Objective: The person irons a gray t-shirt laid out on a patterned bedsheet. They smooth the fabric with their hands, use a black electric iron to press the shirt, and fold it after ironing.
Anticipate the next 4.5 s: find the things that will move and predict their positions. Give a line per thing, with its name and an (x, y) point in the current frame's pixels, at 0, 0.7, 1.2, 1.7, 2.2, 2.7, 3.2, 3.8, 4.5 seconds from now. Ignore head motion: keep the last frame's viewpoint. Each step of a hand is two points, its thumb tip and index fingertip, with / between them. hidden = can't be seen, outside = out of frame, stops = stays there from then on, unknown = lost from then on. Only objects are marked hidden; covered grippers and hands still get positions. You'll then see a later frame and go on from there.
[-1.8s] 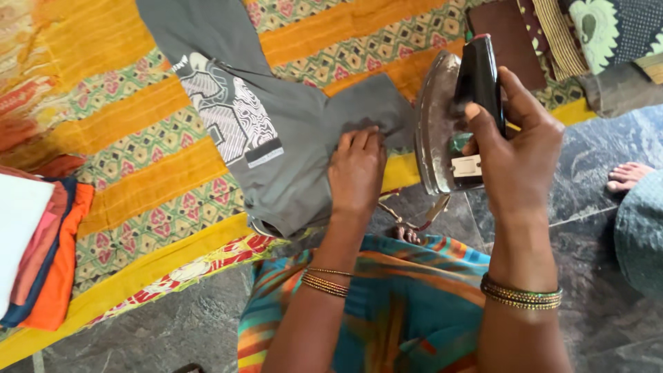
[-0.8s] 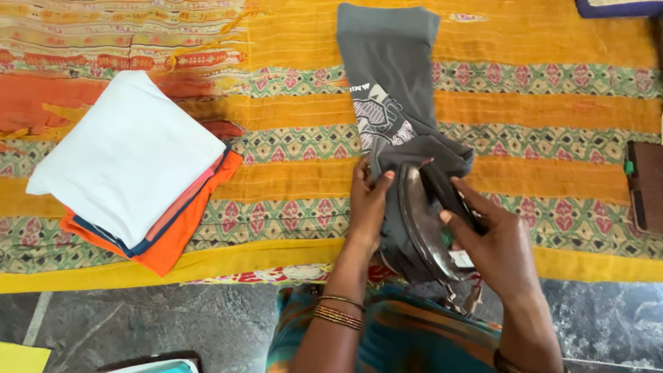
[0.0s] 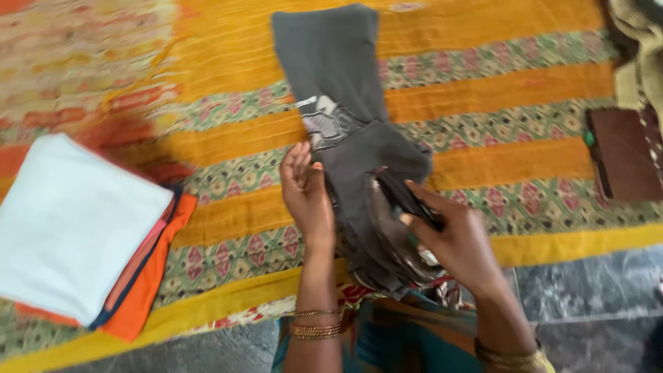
black and steel electric iron: (404, 226) (371, 188) (360, 175) (400, 193) (377, 159) (385, 183) (390, 187) (374, 172) (394, 193)
left hand: (318, 163)/(300, 146) (319, 185)/(299, 155) (323, 188)/(299, 163) (354, 203)/(339, 174) (356, 205)/(336, 176) (353, 205)/(331, 174) (355, 209)/(327, 174) (354, 211)/(328, 175) (344, 206)/(322, 169)
right hand: (407, 221)/(410, 182) (366, 178)/(370, 142) (355, 164)/(361, 127) (400, 188)/(410, 151) (375, 148)/(385, 115) (381, 172)/(383, 135) (389, 180)/(388, 143) (371, 162)/(375, 125) (397, 189)/(385, 152)

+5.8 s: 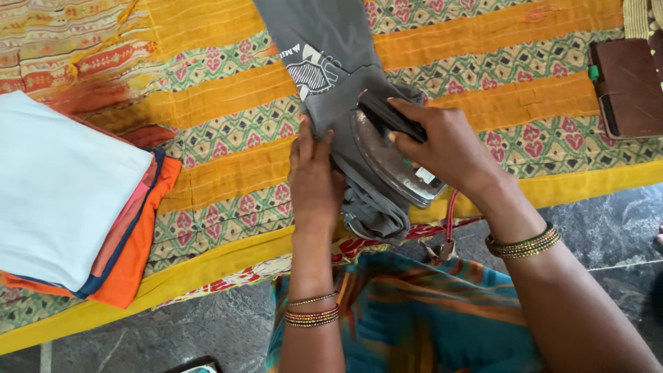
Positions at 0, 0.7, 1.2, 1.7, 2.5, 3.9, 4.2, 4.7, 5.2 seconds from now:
black and steel electric iron: (395, 148) (371, 121) (405, 133) (442, 114) (404, 111) (345, 93) (349, 111) (307, 64) (298, 54)
gray printed t-shirt: (342, 95) (342, 95) (342, 95) (358, 93) (350, 138) (333, 134) (327, 137) (320, 132) (324, 127)
left hand: (330, 173)/(328, 133) (338, 200)/(349, 154) (347, 211)/(361, 158) (388, 205)/(392, 173) (370, 192)/(363, 174) (360, 202)/(365, 187) stops
right hand: (395, 137)/(391, 100) (367, 109)/(375, 69) (403, 122)/(399, 83) (449, 105)/(458, 65) (409, 103)/(415, 58) (343, 82)/(335, 45) (354, 105)/(340, 68) (305, 51)/(300, 15) (294, 38)/(289, 1)

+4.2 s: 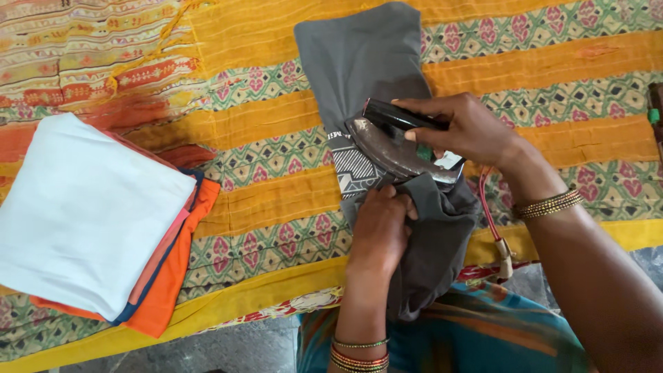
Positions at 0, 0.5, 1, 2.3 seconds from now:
black and steel electric iron: (402, 143) (359, 94) (350, 82) (507, 132)
left hand: (402, 230)/(409, 215) (401, 227)/(410, 215) (403, 229)/(410, 216) (398, 214)/(406, 199)
right hand: (408, 138)/(395, 100) (360, 82)/(357, 46) (348, 68)/(346, 32) (516, 120)/(527, 82)

